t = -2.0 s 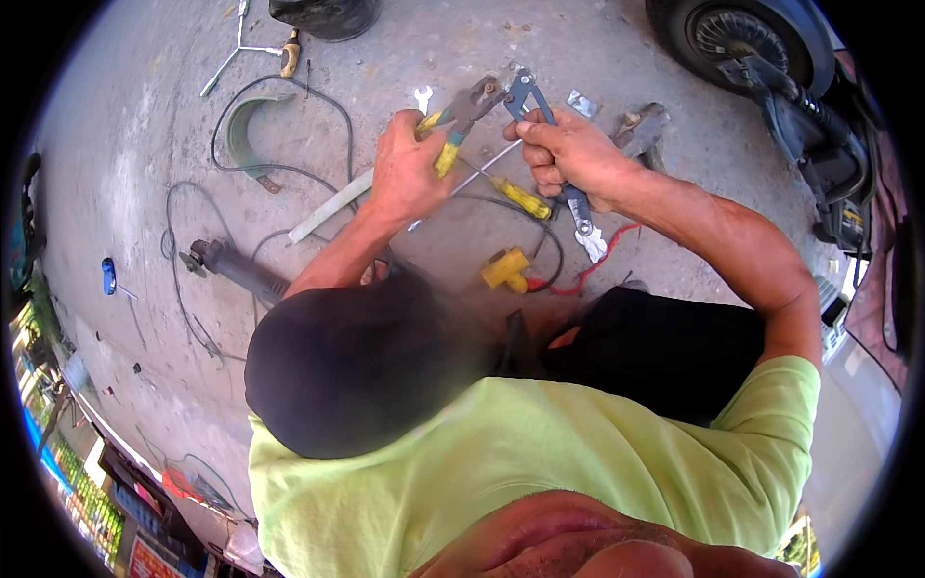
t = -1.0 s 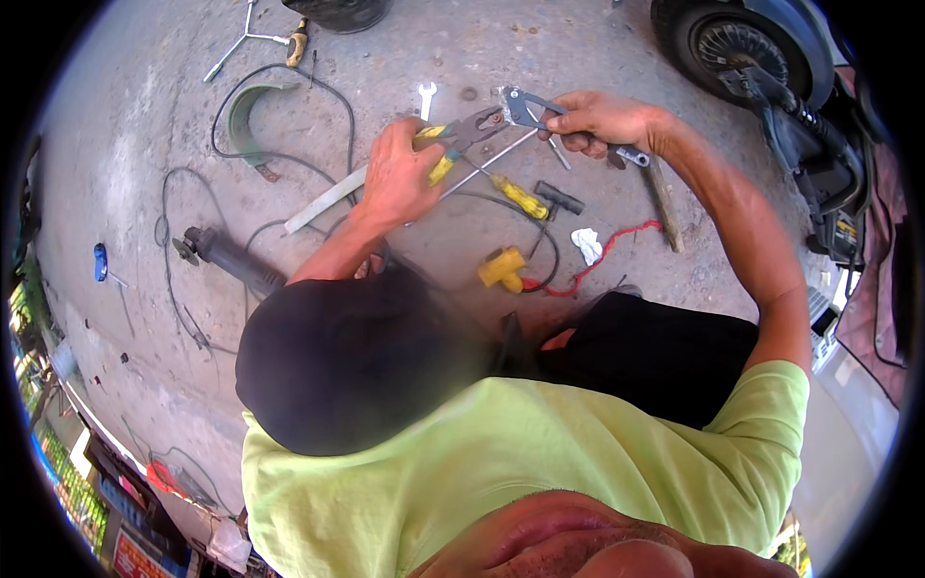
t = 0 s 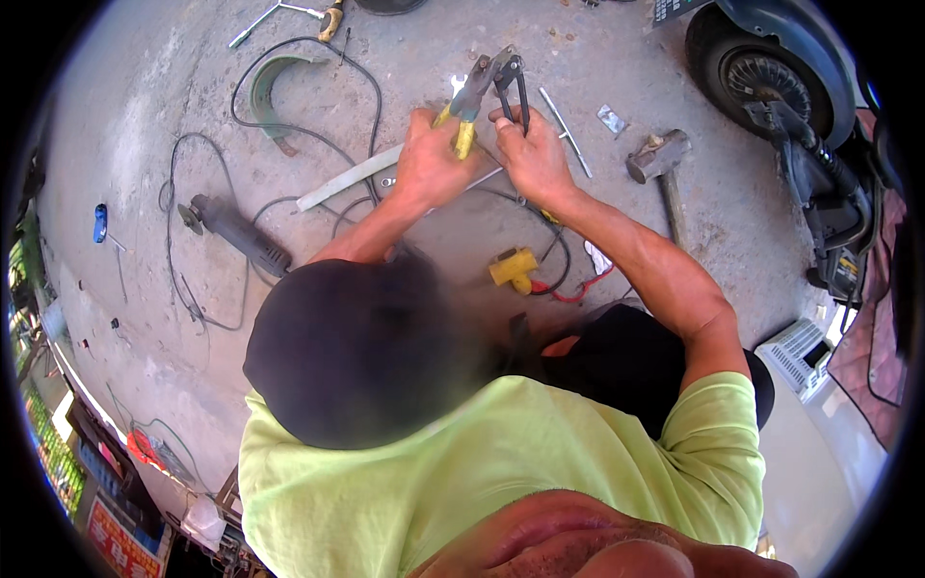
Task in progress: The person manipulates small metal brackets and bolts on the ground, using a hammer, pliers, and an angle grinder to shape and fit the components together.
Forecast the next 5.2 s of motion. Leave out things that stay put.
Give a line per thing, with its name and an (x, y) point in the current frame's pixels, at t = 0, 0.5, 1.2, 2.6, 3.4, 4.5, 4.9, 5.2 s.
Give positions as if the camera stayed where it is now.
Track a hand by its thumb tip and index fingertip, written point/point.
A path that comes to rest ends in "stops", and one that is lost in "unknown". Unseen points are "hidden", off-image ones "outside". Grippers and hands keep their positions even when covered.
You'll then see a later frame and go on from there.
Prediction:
yellow-handled pliers: (465, 107) (468, 105) (455, 138) (489, 149) (476, 127) (473, 109) (471, 109) (479, 116)
black triangular metal bracket: (513, 95) (497, 80) (542, 92) (524, 105) (541, 83) (530, 83) stops
small metal bolt: hidden hidden hidden (520, 88) (535, 56) stops
left hand: (475, 153)/(464, 132) (490, 151)/(493, 135) (433, 149)/(456, 179) (499, 188)/(513, 188) (469, 165)/(492, 173) (483, 154)/(477, 123) (481, 147)/(459, 116) (478, 161)/(476, 123)
right hand: (499, 119)/(493, 118) (485, 112)/(493, 97) (541, 106)/(547, 75) (521, 85)/(528, 96) (559, 40)/(531, 85) (550, 36)/(521, 85) stops

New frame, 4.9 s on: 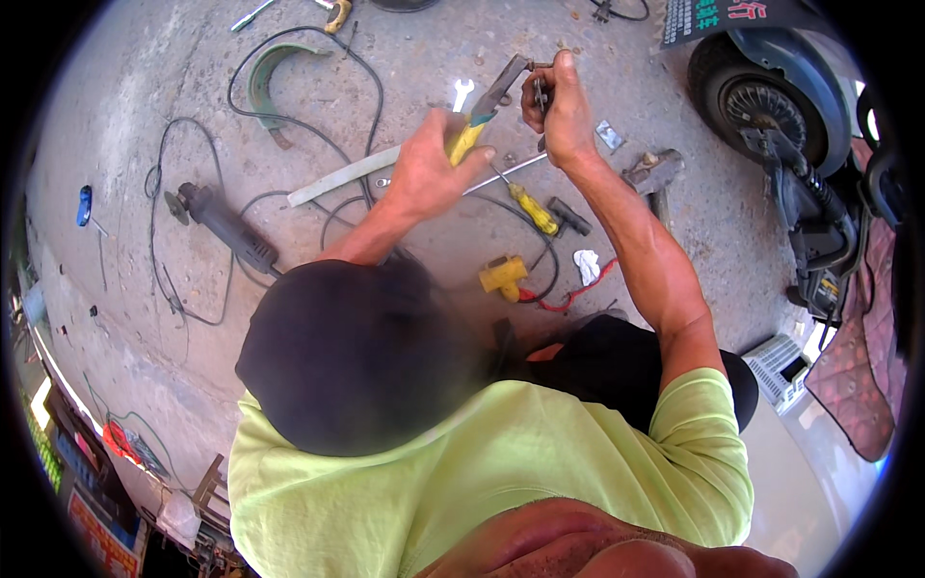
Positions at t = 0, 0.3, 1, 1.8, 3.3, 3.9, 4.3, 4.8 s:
yellow-handled pliers: (478, 116) (486, 123) (484, 129) (490, 128) (490, 126) (406, 104) (375, 111) (387, 109)
black triangular metal bracket: (541, 95) (542, 98) (542, 102) (546, 102) (542, 98) (450, 59) (414, 62) (425, 65)
small metal bolt: (543, 65) (544, 69) (540, 74) (546, 75) (542, 71) (435, 30) (394, 36) (411, 40)
left hand: (485, 154)/(465, 121) (481, 168)/(482, 129) (477, 178)/(487, 140) (479, 174)/(484, 137) (486, 176)/(485, 106) (420, 149)/(425, 100) (391, 154)/(394, 104) (398, 155)/(401, 109)
right hand: (568, 50)/(527, 91) (568, 54)/(525, 97) (559, 51)/(526, 97) (560, 55)/(526, 97) (563, 59)/(526, 93) (546, 61)/(538, 60) (547, 150)/(560, 135) (558, 142)/(572, 143)

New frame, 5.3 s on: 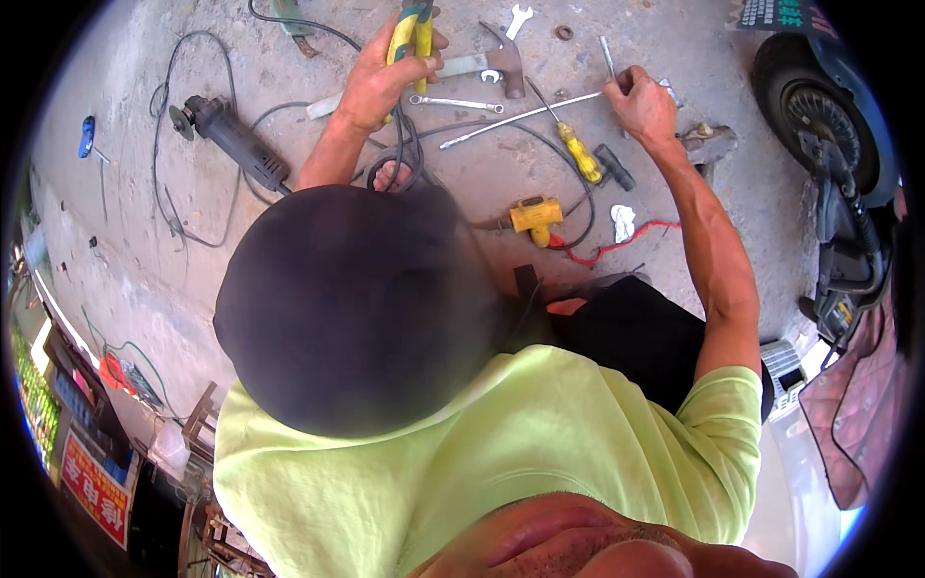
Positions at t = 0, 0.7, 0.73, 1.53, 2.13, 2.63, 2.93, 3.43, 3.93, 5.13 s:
yellow-handled pliers: (413, 26) (417, 29) (418, 28) (390, 13) (441, 27) (437, 31) (436, 31) (441, 36) (463, 57) (442, 48)
black triangular metal bracket: outside outside outside outside outside outside outside (491, 0) (540, 37) (498, 17)
silver ring wrench: (457, 103) (443, 101) (442, 101) outside outside outside outside outside (561, 1) outside
left hand: (427, 61)/(435, 20) (425, 75)/(432, 32) (426, 75)/(433, 32) (407, 52)/(416, 9) (450, 77)/(462, 34) (447, 78)/(452, 36) (446, 77)/(451, 36) (444, 86)/(465, 44) (445, 105)/(485, 67) (441, 96)/(468, 53)
right hand: (608, 84)/(622, 87) (463, 113)/(463, 101) (460, 110)/(460, 100) (543, 10)/(519, 20) outside/(492, 10) (514, 1)/(485, 14) (519, 4)/(492, 17) (525, 7)/(502, 25) (573, 9)/(565, 32) (534, 12)/(521, 40)

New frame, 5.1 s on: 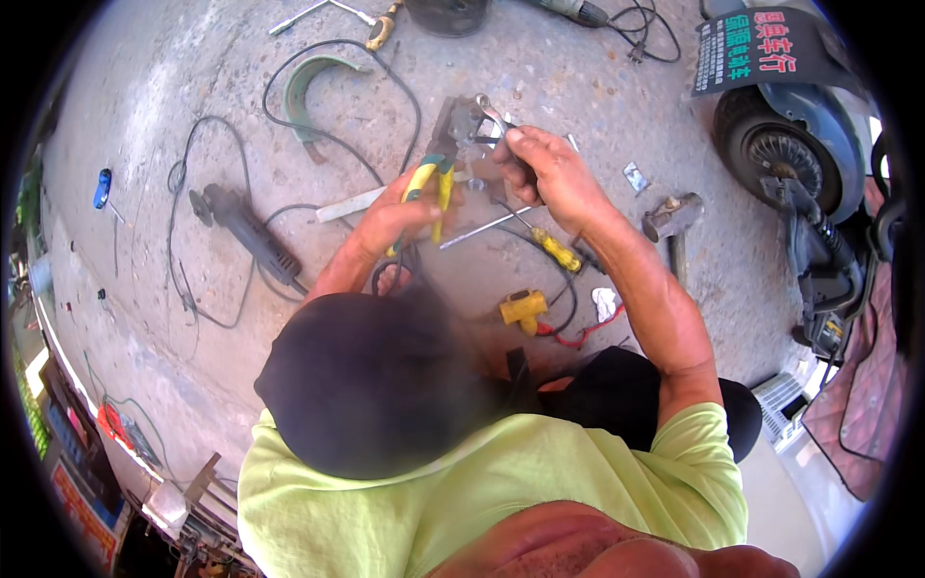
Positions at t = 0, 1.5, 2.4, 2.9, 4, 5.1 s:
yellow-handled pliers: (435, 165) (438, 162) (448, 169) (460, 183) (467, 186) (467, 191)
black triangular metal bracket: (481, 133) (479, 129) (497, 130) (513, 155) (518, 157) (527, 155)
silver ring wrench: (502, 123) (505, 132) (517, 126) (548, 159) (551, 165) (550, 152)
small metal bolt: hidden (477, 104) (493, 106) (518, 135) (524, 135) (526, 130)
left hand: (436, 212)/(457, 166) (441, 210)/(434, 159) (447, 214)/(466, 173) (449, 236)/(476, 189) (455, 241)/(479, 193) (461, 240)/(475, 196)
right hand: (510, 132)/(500, 158) (509, 132)/(496, 159) (524, 129)/(520, 158) (536, 123)/(519, 149) (539, 137)/(528, 138) (542, 124)/(517, 129)

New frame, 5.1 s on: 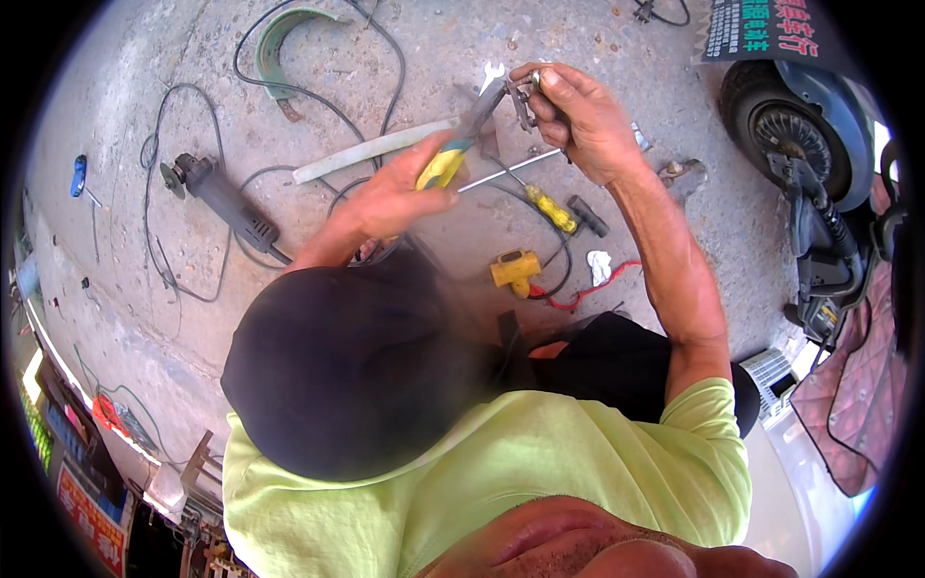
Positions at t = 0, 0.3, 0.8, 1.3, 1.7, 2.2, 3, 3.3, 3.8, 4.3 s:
yellow-handled pliers: (455, 146) (461, 139) (463, 142) (459, 140) (456, 144) (450, 175) (458, 234) (461, 207) (475, 122) (495, 84)
black triangular metal bracket: (522, 107) (509, 98) (496, 99) (500, 100) (500, 104) (506, 137) (520, 232) (521, 197) (558, 54) (550, 20)
silver ring wrench: (549, 104) (536, 96) (518, 87) (524, 81) (523, 85) (528, 123) hidden hidden (592, 105) (553, 87)
small metal bolt: (522, 81) (515, 74) (502, 78) (509, 78) (507, 82) (510, 119) hidden hidden (542, 90) (548, 43)
left hand: (448, 198)/(464, 150) (456, 198)/(477, 149) (466, 199)/(484, 140) (459, 199)/(480, 137) (455, 204)/(482, 140) (438, 225)/(478, 179) (434, 267)/(471, 248) (446, 241)/(473, 213) (466, 169)/(471, 102) (501, 131)/(493, 75)
right hand: (541, 74)/(513, 79) (531, 73)/(507, 73) (513, 82)/(500, 78) (521, 80)/(516, 110) (522, 84)/(522, 121) (523, 126)/(538, 147) (553, 227)/(559, 209) (556, 190)/(564, 184) (620, 113)/(636, 116) (516, 109)/(502, 123)

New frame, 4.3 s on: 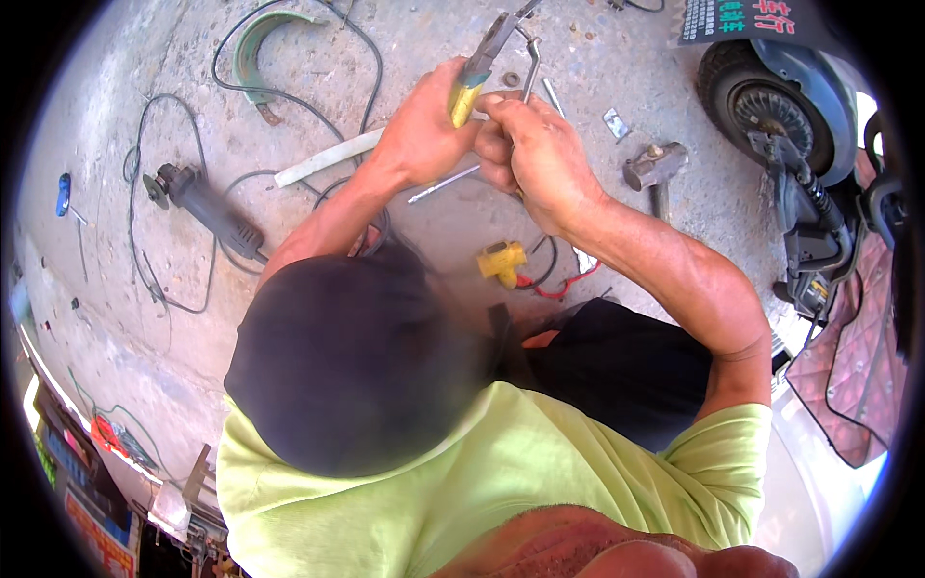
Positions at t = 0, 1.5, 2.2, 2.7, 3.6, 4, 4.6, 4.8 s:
yellow-handled pliers: (473, 75) (453, 125) (421, 112) (346, 124) (335, 120) stops
black triangular metal bracket: (525, 10) (496, 80) (518, 65) (547, 72) (534, 70) (532, 64) (545, 79) (530, 91)
silver ring wrench: (530, 75) (521, 153) stops
small metal bolt: (523, 33) (509, 78) (517, 68) (555, 50) (520, 28) stops
left hand: (480, 121)/(470, 67) (450, 172)/(450, 112) (429, 153)/(438, 115) (358, 151)/(341, 118) (407, 142)/(399, 115) stops
right hand: (494, 98)/(481, 112) (513, 89)/(515, 94) (524, 74)/(531, 64) (570, 50)/(571, 48) (533, 74)/(535, 60) (533, 64)/(537, 51) (550, 77)/(543, 72) (533, 81)/(519, 81)

